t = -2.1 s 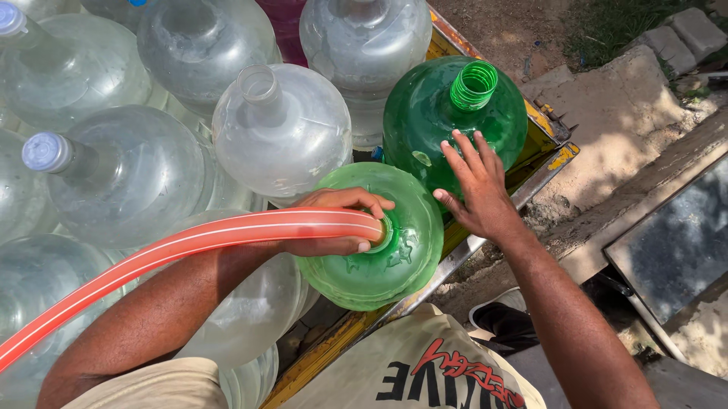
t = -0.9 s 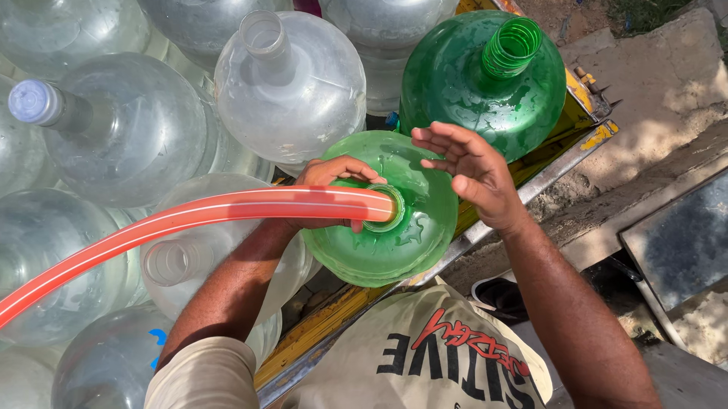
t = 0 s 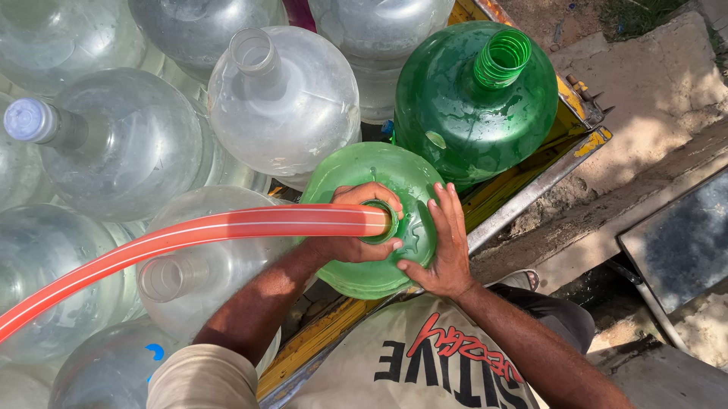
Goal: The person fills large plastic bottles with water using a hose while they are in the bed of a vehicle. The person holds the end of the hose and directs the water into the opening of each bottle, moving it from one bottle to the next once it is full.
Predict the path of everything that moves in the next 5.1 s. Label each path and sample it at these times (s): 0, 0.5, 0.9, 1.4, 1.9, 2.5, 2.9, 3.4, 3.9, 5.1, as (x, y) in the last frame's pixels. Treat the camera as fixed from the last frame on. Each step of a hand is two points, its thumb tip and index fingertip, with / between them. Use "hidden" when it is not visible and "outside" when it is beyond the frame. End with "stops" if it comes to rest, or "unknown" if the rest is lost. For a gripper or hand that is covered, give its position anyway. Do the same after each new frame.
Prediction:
orange hose with white stripes: (188, 233) (184, 233) (180, 230) (167, 233) (154, 237) (267, 211) (299, 195) (321, 196) (293, 211) (177, 225)
left hand: (398, 245)/(395, 212) (408, 223)/(388, 190) (406, 222)/(381, 195) (402, 258)/(417, 207) (404, 240)/(409, 198) (406, 232)/(409, 190) (410, 226)/(410, 177) (416, 241)/(426, 185) (432, 240)/(437, 193) (382, 199)/(426, 174)
right hand: (396, 261)/(432, 199) (406, 224)/(415, 162) (413, 219)/(416, 177) (405, 242)/(423, 174) (393, 229)/(405, 156) (393, 218)/(400, 154) (398, 217)/(402, 146) (401, 233)/(413, 155) (422, 263)/(457, 202) (471, 310)/(513, 290)

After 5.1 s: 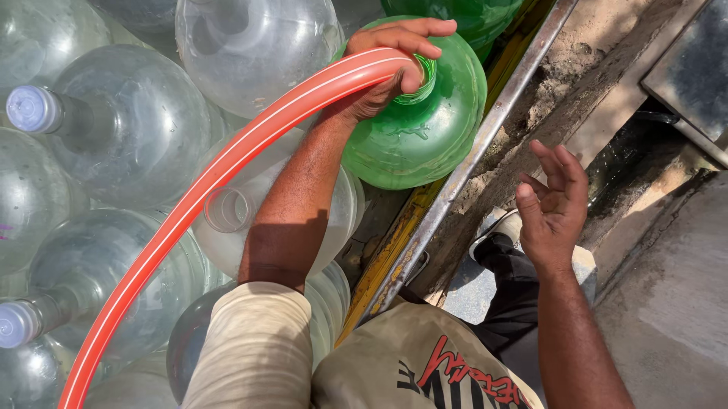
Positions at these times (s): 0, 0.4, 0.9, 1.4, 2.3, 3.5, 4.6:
orange hose with white stripes: (202, 189) (185, 205) (187, 195) (202, 179) (217, 148) (189, 183) (224, 152)
left hand: (399, 88)/(433, 53) (411, 59)/(431, 22) (415, 62)/(428, 18) (431, 73)/(422, 34) (424, 60)/(411, 36) (420, 56)/(407, 39) (424, 68)/(413, 49)
right hand: (521, 187)/(557, 151) (487, 163)/(514, 121) (402, 109)/(438, 25) (392, 93)/(421, 24) (394, 89)/(417, 35) (386, 80)/(406, 29) (397, 97)/(420, 44)

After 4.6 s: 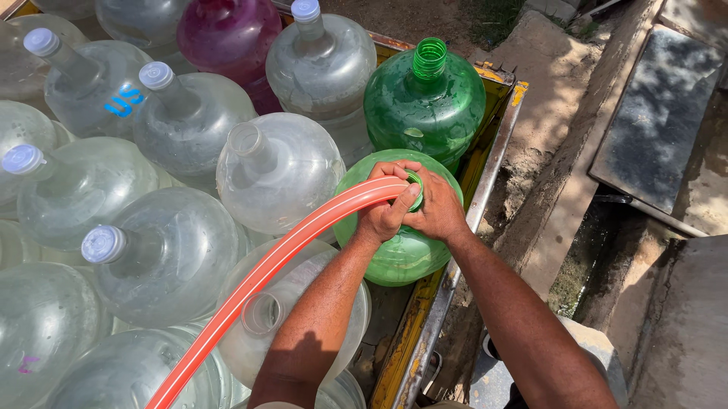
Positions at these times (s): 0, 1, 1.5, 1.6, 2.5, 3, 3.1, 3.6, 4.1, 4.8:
orange hose with white stripes: (256, 278) (257, 278) (243, 288) (243, 285) (240, 299) (260, 287) (264, 271) (268, 236) (278, 249) (268, 256)
left hand: (416, 190)/(404, 176) (417, 192)/(407, 178) (418, 183)/(409, 178) (414, 182)/(404, 173) (403, 190)/(395, 160) (410, 176)/(400, 150) (407, 170)/(398, 144) (391, 161)/(378, 134) (401, 176)/(393, 157) (405, 194)/(399, 173)
right hand: (395, 210)/(407, 168) (395, 212)/(405, 168) (392, 206)/(404, 162) (393, 204)/(405, 159) (393, 204)/(408, 156) (391, 208)/(410, 159) (391, 209)/(410, 160) (392, 210)/(410, 162) (393, 209)/(412, 160) (416, 221)/(440, 178)

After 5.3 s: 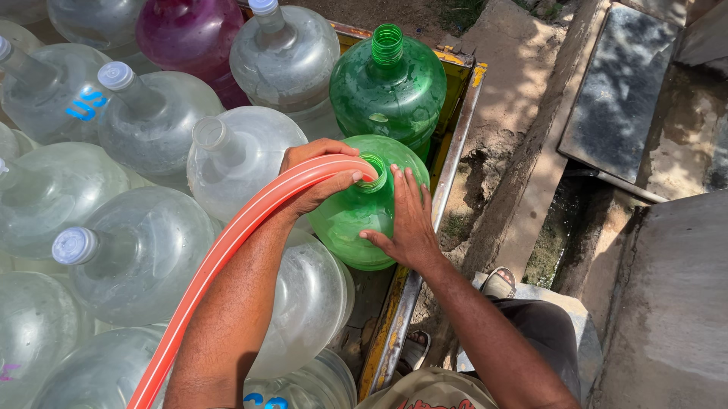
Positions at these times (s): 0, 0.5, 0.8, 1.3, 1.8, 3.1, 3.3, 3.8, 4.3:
orange hose with white stripes: (222, 249) (214, 258) (215, 257) (216, 253) (214, 255) (210, 262) (210, 261) (215, 257) (216, 255)
left hand: (357, 174)/(353, 154) (355, 168)/(352, 150) (353, 165)/(351, 146) (353, 165)/(350, 145) (353, 165)/(349, 145) (353, 164)/(349, 144) (354, 166)/(350, 145) (356, 164)/(347, 130) (355, 163)/(352, 144)
right hand: (361, 236)/(395, 171) (368, 229)/(370, 168) (371, 231)/(365, 175) (369, 230)/(358, 183) (371, 227)/(364, 185) (372, 219)/(369, 175) (371, 217)/(371, 168) (368, 213)/(374, 163) (368, 212)/(376, 162)

